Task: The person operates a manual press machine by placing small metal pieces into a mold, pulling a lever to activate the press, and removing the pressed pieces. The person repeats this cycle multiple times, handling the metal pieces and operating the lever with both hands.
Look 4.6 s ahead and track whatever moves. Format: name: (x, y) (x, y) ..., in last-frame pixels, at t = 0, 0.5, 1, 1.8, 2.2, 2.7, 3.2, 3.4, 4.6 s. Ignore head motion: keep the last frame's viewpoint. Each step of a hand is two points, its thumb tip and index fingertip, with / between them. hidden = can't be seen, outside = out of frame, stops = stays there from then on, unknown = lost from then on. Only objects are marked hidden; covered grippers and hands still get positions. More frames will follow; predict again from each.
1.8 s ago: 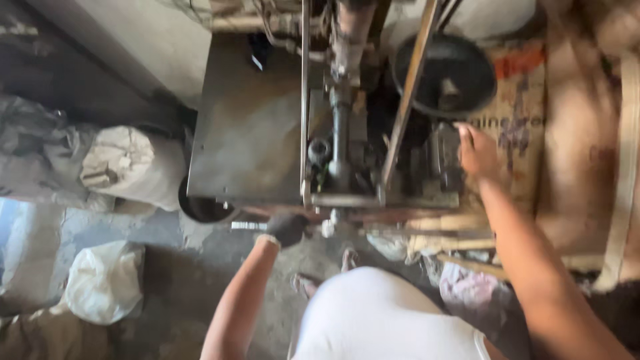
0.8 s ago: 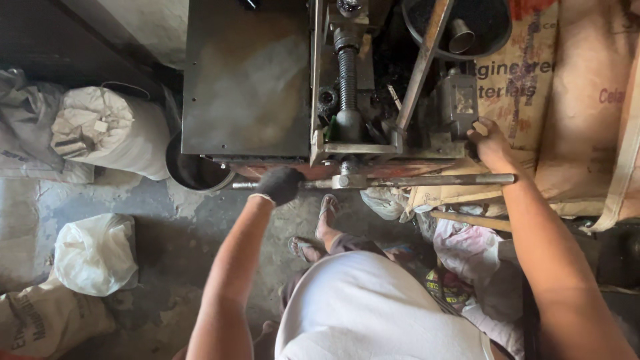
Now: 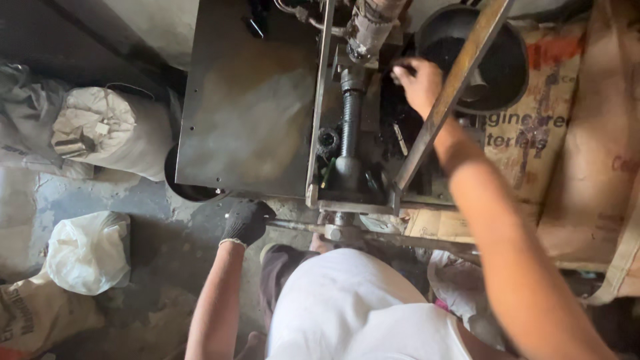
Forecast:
long steel clamp handle bar: (385, 239) (383, 237) (380, 225) (419, 252) (321, 241) (383, 243) (420, 252) (409, 254) (389, 257)
thick metal mold block: (356, 58) hidden hidden hidden hidden hidden hidden hidden (244, 103)
left hand: (264, 220)/(272, 218) (264, 220)/(274, 219) (258, 210)/(267, 209) (281, 221)/(279, 220) (260, 198)/(269, 191) (230, 172)/(238, 164) (231, 172)/(238, 166) (233, 165)/(241, 158) (246, 121)/(234, 89)
right hand: (396, 72)/(395, 66) outside unknown

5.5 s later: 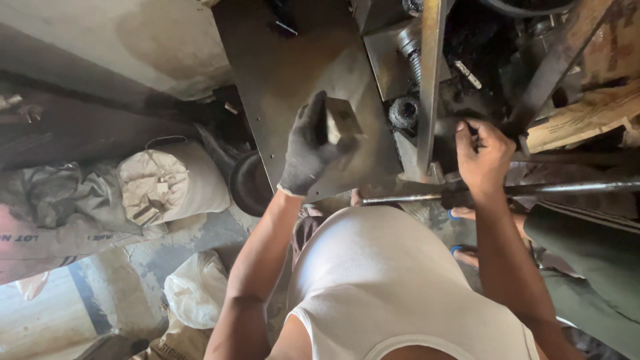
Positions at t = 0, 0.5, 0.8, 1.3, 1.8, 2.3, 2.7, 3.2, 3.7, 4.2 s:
thick metal mold block: (334, 121) (342, 142) (343, 147) (318, 151) (289, 168) (288, 167) (295, 164) (295, 162) (289, 167) (306, 162)
metal mold plate with cavities: (347, 118) (355, 144) (357, 147) (331, 144) (331, 144) (331, 144) (331, 144) (325, 147) (322, 159) (320, 160)
black molded cluster of caps: hidden hidden hidden (338, 142) (311, 147) (334, 125) (332, 74) (273, 24) hidden hidden
left hand: (350, 143)/(325, 98) (355, 156)/(353, 105) (355, 160)/(357, 111) (333, 169)/(315, 123) (305, 188)/(277, 138) (305, 190)/(268, 141) (312, 192)/(276, 147) (312, 190)/(275, 148) (304, 189)/(274, 147) (307, 186)/(296, 138)
right hand: (461, 124)/(464, 123) (460, 119)/(465, 117) (458, 119)/(462, 118) (453, 125)/(456, 120) (309, 156)/(314, 150) (359, 128)/(357, 129) (358, 80)/(352, 81) (349, 149)/(334, 124) (351, 171)/(322, 136) (330, 175)/(327, 127)

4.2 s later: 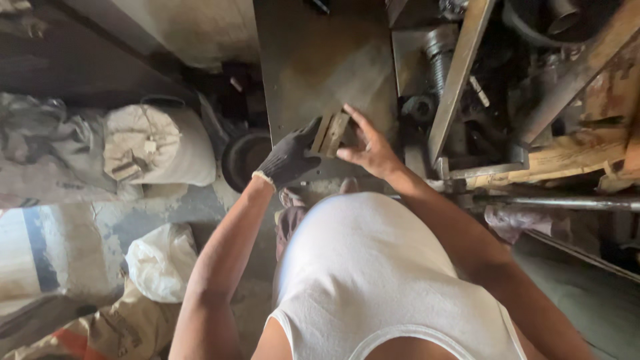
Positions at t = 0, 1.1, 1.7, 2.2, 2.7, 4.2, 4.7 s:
long steel clamp handle bar: (500, 199) (500, 199) (500, 199) (500, 199) (511, 195) (492, 198) (451, 191)
thick metal mold block: (326, 134) (403, 28) (418, 22) (435, 25) (431, 15) stops
metal mold plate with cavities: (340, 134) (412, 35) hidden hidden hidden hidden hidden
left hand: (317, 162)/(316, 113) (400, 56)/(385, 29) (406, 42)/(398, 39) (421, 43)/(412, 39) (330, 140)/(329, 125) (370, 211)/(359, 207) (347, 210)/(330, 210)
right hand: (342, 155)/(348, 108) (477, 134)/(481, 132) (475, 139)/(481, 143) (480, 132)/(483, 135) (557, 211)/(572, 201) (636, 176)/(629, 178) (587, 159)/(576, 160)

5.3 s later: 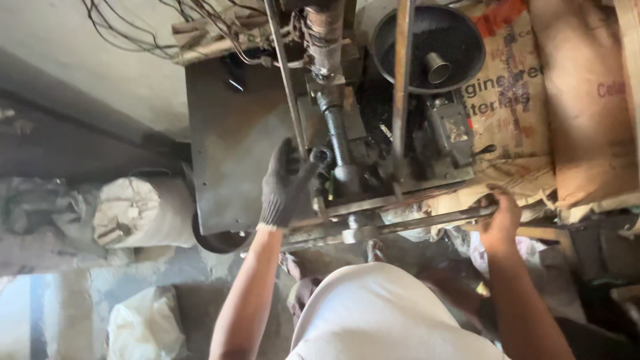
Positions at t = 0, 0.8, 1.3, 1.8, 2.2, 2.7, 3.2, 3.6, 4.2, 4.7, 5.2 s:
small black valve lever: (485, 150) (447, 118) (449, 120) (454, 120) (455, 120) (459, 119) (460, 117) (459, 119) (469, 115) (473, 128) (482, 157)
left hand: (311, 165)/(291, 143) (314, 154)/(305, 150) (317, 155)/(308, 152) (318, 156)/(310, 151) (317, 158)/(310, 152) (318, 157)/(309, 150) (318, 156)/(308, 149) (317, 157)/(309, 150) (319, 158)/(311, 151) (319, 154)/(309, 143) (321, 156)/(309, 144)
right hand: (500, 193)/(491, 188) (449, 127)/(452, 112) (451, 122)/(450, 113) (451, 121)/(452, 112) (452, 122)/(453, 114) (454, 121)/(455, 113) (456, 119)/(456, 111) (455, 119)/(456, 113) (472, 115)/(465, 109) (463, 128)/(471, 123) (474, 161)/(477, 144)

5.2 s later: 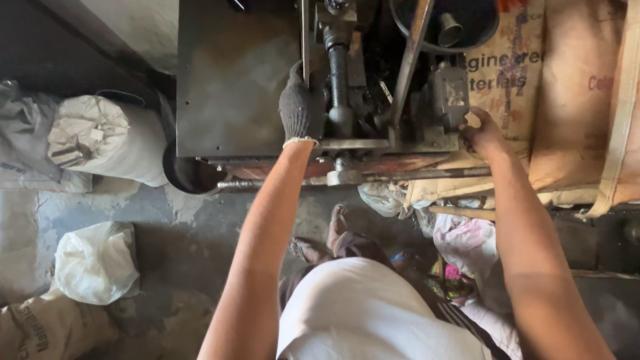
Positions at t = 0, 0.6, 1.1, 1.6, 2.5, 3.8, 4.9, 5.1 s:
long steel clamp handle bar: (368, 177) (369, 180) (377, 195) (385, 193) (386, 182) (272, 193) (413, 207) (413, 207)
small steel cup: (449, 30) (449, 30) (449, 30) (413, 5) hidden (447, 37) stops
small black valve lever: (470, 128) (467, 131) hidden hidden hidden (465, 113) stops
left hand: (318, 74)/(308, 62) (279, 189)/(272, 174) (263, 192)/(272, 187) (268, 197)/(277, 189) (273, 191)/(280, 188) (258, 148)/(265, 142) (268, 116)/(274, 106) (317, 68)/(309, 48)
right hand: (462, 128)/(468, 112) (462, 129)/(476, 106) (386, 41)/(384, 35) (394, 7)/outside (478, 49)/(474, 49) (260, 202)/(271, 195) (472, 103)/(486, 103) (386, 26)/(387, 26)

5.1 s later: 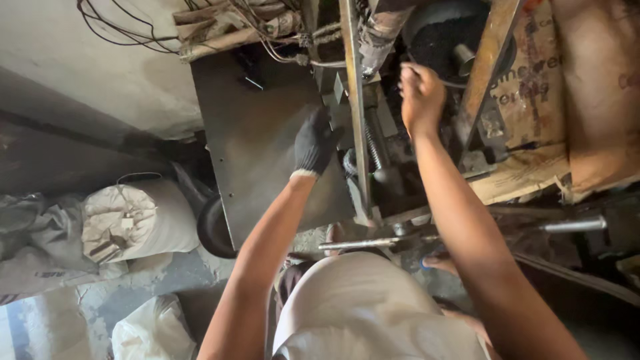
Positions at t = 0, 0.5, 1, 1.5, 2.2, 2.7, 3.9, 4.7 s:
thick metal mold block: hidden hidden (278, 173) (271, 189) (294, 191) (263, 199) (262, 203) (254, 204)
metal mold plate with cavities: hidden hidden (289, 176) (283, 182) (311, 191) (292, 189) stops
black molded cluster of caps: hidden hidden hidden hidden hidden (287, 190) (284, 142) (242, 93)
left hand: (342, 131)/(327, 110) (340, 88)/(320, 76) (284, 192)/(259, 171) (292, 204)/(262, 171) (311, 206)/(304, 159) (280, 218)/(251, 174) (271, 234)/(240, 193) (263, 229)/(238, 191)
right hand: (406, 76)/(405, 73) (375, 88)/(374, 89) (382, 190)/(386, 179) (374, 190)/(382, 186) (375, 187)/(384, 194) (354, 214)/(354, 210) (306, 151)/(304, 154) (315, 192)/(282, 170)

